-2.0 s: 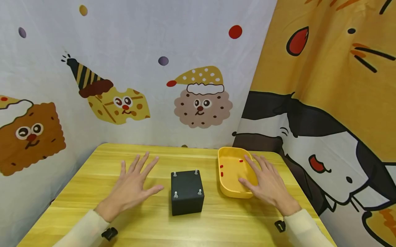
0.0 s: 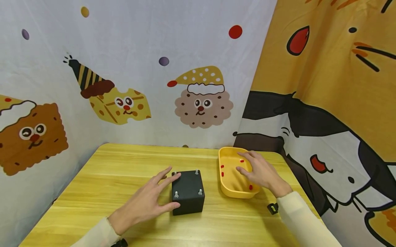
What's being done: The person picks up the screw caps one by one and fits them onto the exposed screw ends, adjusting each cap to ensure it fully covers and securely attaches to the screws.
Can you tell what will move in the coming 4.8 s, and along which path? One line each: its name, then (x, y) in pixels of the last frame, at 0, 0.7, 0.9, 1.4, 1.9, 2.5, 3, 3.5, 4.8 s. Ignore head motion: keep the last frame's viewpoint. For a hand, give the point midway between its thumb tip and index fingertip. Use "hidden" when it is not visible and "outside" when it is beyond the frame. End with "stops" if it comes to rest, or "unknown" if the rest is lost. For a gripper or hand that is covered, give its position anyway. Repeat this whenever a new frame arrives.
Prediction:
right hand: (239, 162) (237, 160) (236, 159) (235, 158) (233, 159) (230, 160) (229, 161) (226, 162) (224, 163)

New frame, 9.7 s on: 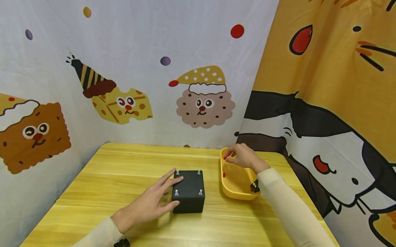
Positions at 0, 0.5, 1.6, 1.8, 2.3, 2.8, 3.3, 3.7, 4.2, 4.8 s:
small red screw cap: (225, 158) (223, 158) (222, 163) (220, 163) (218, 165) (215, 166) (214, 167) (214, 167) (211, 167) (206, 168)
right hand: (226, 160) (226, 160) (223, 165) (222, 166) (220, 168) (217, 168) (215, 169) (214, 169) (211, 169) (207, 170)

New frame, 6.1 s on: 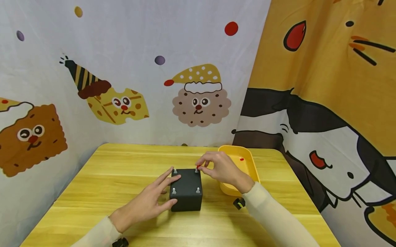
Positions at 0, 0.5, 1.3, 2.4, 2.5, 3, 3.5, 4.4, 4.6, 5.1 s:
right hand: (198, 169) (197, 169) (197, 170) (195, 171) (195, 171) (196, 170) (203, 167) (220, 161) (222, 161) (223, 162)

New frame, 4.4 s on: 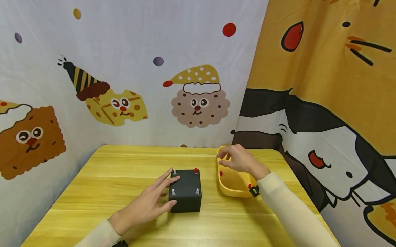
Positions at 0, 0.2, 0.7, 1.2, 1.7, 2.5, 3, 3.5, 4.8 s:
right hand: (219, 162) (221, 161) (222, 163) (223, 164) (223, 165) (223, 168) (223, 170) (223, 172) (224, 175)

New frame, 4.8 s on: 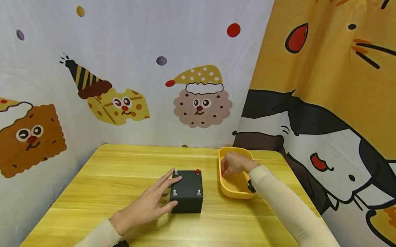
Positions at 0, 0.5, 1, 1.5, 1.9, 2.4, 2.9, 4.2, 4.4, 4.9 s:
small red screw cap: (223, 174) (223, 174) (223, 172) (225, 168) (225, 166) (226, 164) (226, 162) (224, 164) stops
right hand: (225, 176) (224, 176) (226, 174) (228, 170) (227, 167) (226, 166) (225, 164) (223, 166) (223, 166) (221, 168)

